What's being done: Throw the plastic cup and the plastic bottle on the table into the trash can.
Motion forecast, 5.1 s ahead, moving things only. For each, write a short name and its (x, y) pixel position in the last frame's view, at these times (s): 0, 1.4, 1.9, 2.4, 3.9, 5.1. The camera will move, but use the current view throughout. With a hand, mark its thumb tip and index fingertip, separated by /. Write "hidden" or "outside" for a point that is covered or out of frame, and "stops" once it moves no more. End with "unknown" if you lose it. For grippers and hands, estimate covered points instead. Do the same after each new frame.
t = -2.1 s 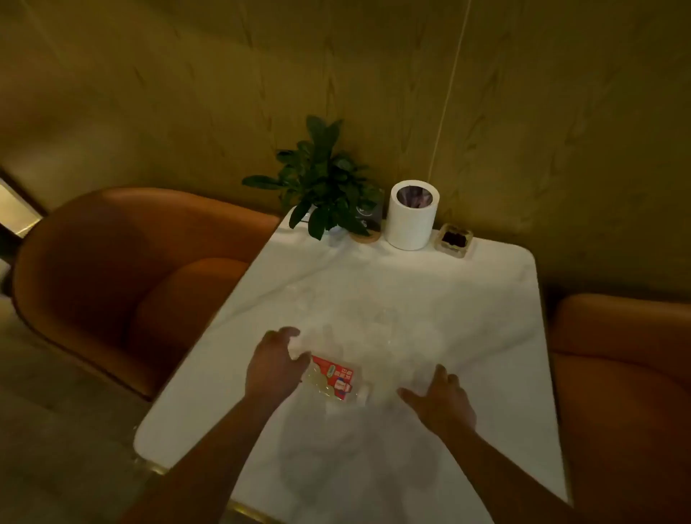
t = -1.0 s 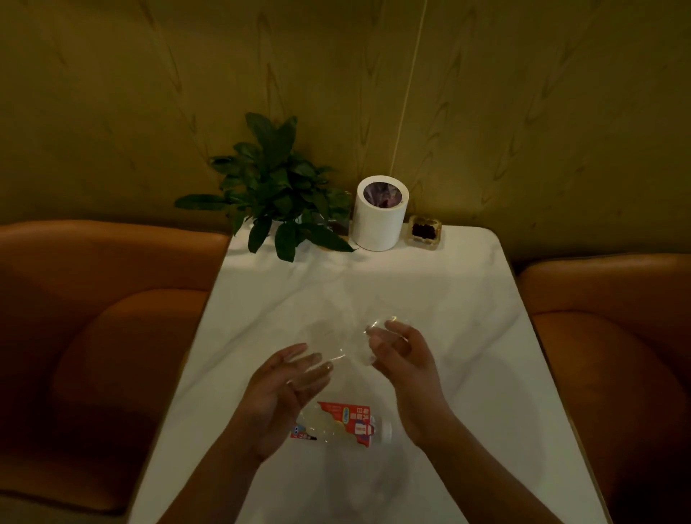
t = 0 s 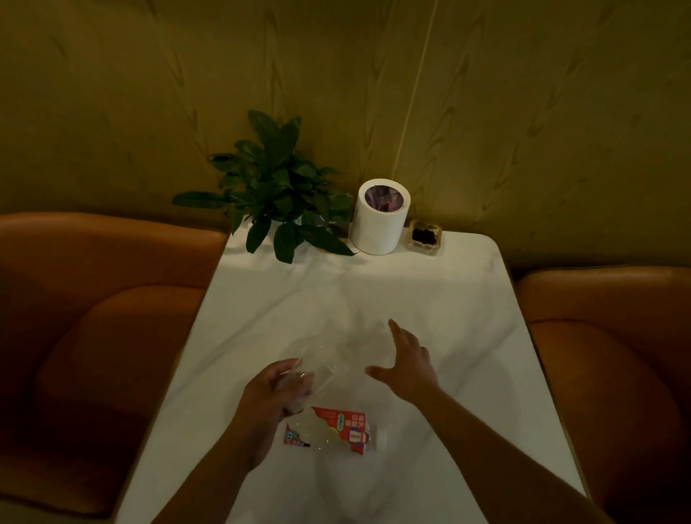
clear plastic cup: (306, 376) (303, 379) (269, 413) (258, 471) outside hidden
clear plastic cup: (312, 370) (307, 371) (272, 408) (261, 470) outside hidden
clear plastic cup: (374, 341) (319, 347) (283, 392) (260, 439) outside hidden
clear plastic bottle with red label: (330, 430) (330, 430) (327, 428) (340, 436) outside outside
left hand: (315, 378)/(305, 363) (323, 395)/(311, 353) (282, 441)/(263, 405) (283, 506)/(258, 480) outside outside
right hand: (368, 368)/(388, 322) (318, 364)/(320, 323) (337, 472)/(340, 407) (352, 485)/(355, 427) outside outside

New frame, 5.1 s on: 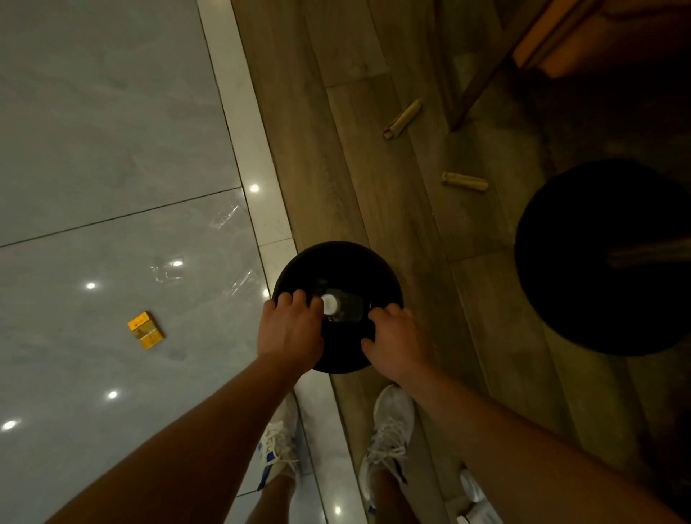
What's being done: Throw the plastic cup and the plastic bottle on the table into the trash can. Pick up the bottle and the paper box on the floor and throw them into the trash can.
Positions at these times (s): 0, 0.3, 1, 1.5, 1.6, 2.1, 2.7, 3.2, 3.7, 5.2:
white bottle with green cap: (473, 486) (473, 486) (473, 486) (473, 486) (473, 486) (473, 486) (501, 476) (490, 456) (497, 448) outside
white paper box: (483, 515) (483, 515) (483, 515) (483, 515) (483, 515) (483, 515) (490, 516) (479, 507) (488, 520) outside
left hand: (321, 329)/(316, 301) (331, 363)/(329, 331) outside outside outside outside (512, 515)/(537, 479) (493, 485)/(535, 467) (499, 477)/(543, 462) outside
right hand: (366, 339)/(371, 319) (384, 379)/(388, 362) outside unknown

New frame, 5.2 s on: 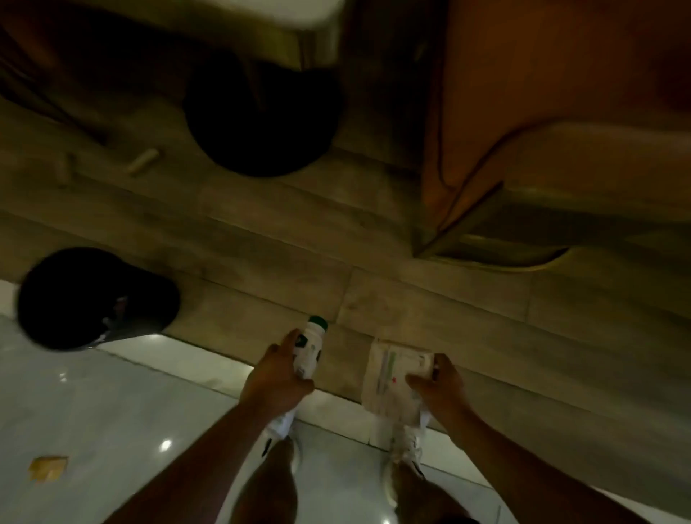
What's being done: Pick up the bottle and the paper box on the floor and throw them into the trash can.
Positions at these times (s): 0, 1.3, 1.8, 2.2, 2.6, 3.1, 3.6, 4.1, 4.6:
white bottle with green cap: (297, 375) outside outside (62, 359) (103, 328) (107, 319) (113, 305) stops
white paper box: (397, 381) (145, 380) (38, 257) (96, 270) (118, 276) (121, 282) (112, 284) stops
left hand: (311, 385)/(295, 331) outside outside outside (39, 304)/(18, 316) (44, 300)/(26, 312) (11, 317)/(7, 322) outside outside
right hand: (406, 378)/(417, 365) outside/(31, 387) outside (14, 256)/(30, 245) (52, 267)/(65, 256) (66, 278)/(74, 266) (60, 281)/(61, 271) outside outside

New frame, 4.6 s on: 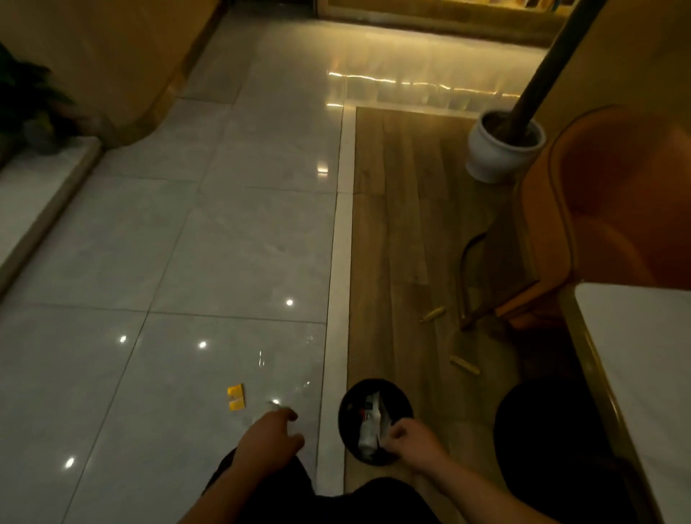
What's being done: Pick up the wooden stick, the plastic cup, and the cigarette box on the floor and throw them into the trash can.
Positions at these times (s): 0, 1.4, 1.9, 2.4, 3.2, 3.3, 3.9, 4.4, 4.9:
wooden stick: (433, 314) (433, 314) (433, 314) (433, 314) (430, 317) (432, 313) (446, 315) (443, 329) (415, 350)
wooden stick: (465, 365) (465, 365) (465, 365) (465, 365) (465, 365) (465, 365) (465, 363) (432, 360) (392, 352)
left hand: (302, 438)/(296, 416) (405, 163)/(405, 164) (448, 170)/(449, 169) (448, 245)/(452, 253) (431, 314)/(434, 319) (433, 312)/(436, 318) (444, 315)/(449, 320) (441, 328)/(449, 335) (412, 349)/(412, 355)
right hand: (386, 447)/(392, 446) (437, 204)/(437, 205) (448, 218)/(450, 215) (429, 281)/(427, 286) (454, 358)/(458, 369) (454, 359)/(459, 371) (457, 359)/(457, 363) (427, 357)/(425, 357) (388, 345)/(385, 347)

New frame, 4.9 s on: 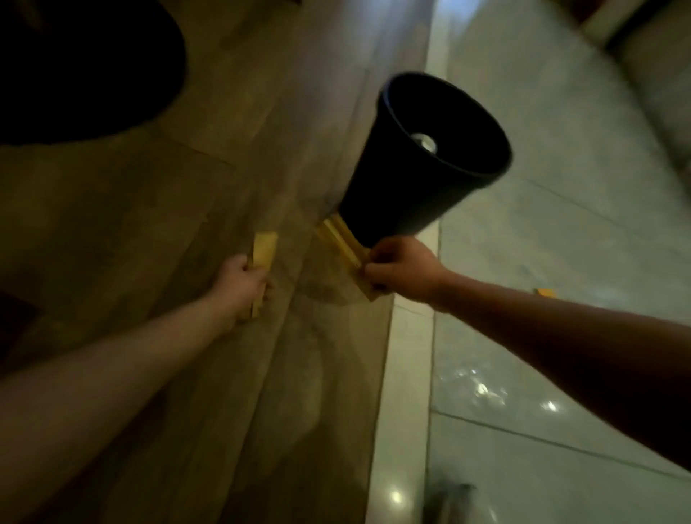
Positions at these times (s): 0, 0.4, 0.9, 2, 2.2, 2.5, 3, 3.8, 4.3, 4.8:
wooden stick: (259, 274) (334, 287) (547, 255) (465, 343) (465, 331) (501, 313) (471, 289) (485, 263) (550, 239) (556, 241)
wooden stick: (351, 257) (445, 299) (556, 276) (466, 355) (468, 346) (503, 328) (472, 304) (488, 276) (554, 251) (561, 253)
clear plastic cup: hidden (511, 417) (511, 417) (508, 414) (549, 384) (543, 336) (492, 310) (509, 280) (577, 248) (586, 251)
clear plastic cup: hidden (472, 378) (472, 378) (472, 378) (472, 378) (472, 378) (472, 378) (594, 297) (642, 255) (618, 258)
left hand: (269, 276)/(269, 269) (349, 287)/(350, 286) (566, 254)/(556, 253) (482, 360)/(479, 346) (488, 349)/(482, 342) (546, 322)/(509, 315) (512, 303)/(484, 295) (527, 270)/(503, 262) (594, 244)/(570, 241) (597, 250)/(579, 241)
right hand: (362, 271)/(367, 273) (456, 310)/(453, 309) (573, 297)/(565, 295) (520, 432)/(511, 399) (547, 377)/(538, 372) (552, 351)/(544, 323) (554, 301)/(544, 301) (588, 309)/(576, 276) (633, 280)/(608, 243) (667, 261)/(619, 238)

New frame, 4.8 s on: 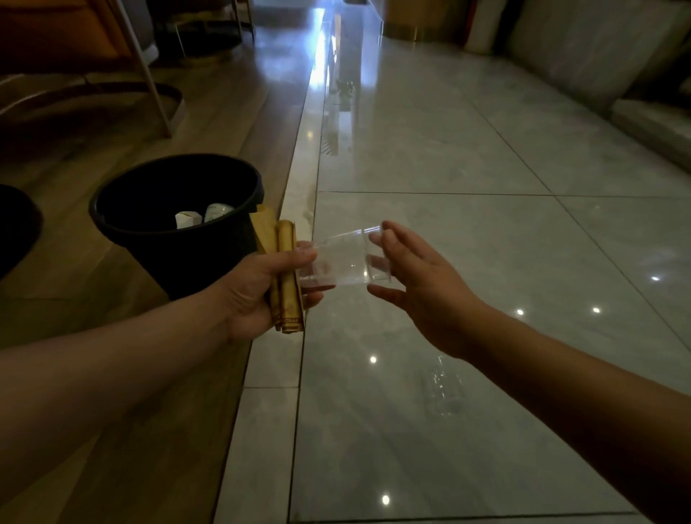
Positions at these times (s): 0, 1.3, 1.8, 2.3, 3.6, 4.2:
wooden stick: (271, 267) (296, 306) (292, 293) (324, 307) (308, 323) (305, 348)
wooden stick: (289, 277) (304, 317) (301, 305) (332, 322) (315, 333) (317, 360)
clear plastic cup: (333, 260) (346, 318) (344, 305) (377, 322) (355, 323) (353, 348)
clear plastic cup: (356, 256) (350, 316) (351, 303) (378, 320) (353, 331) (352, 355)
clear plastic cup: (442, 387) (432, 332) (388, 312) (390, 322) (360, 330) (359, 353)
yellow cigarette box: (462, 314) (462, 314) (462, 314) (462, 314) (458, 311) (424, 345)
left hand: (317, 259)/(323, 253) (340, 308)/(339, 304) (338, 295)/(342, 288) (369, 320)/(367, 296) (345, 327)/(341, 315) (346, 358)/(340, 347)
right hand: (382, 242)/(374, 231) (429, 349)/(429, 326) (426, 263)/(399, 273) (392, 284)/(384, 293) (452, 329)/(465, 316) (424, 369)/(429, 349)

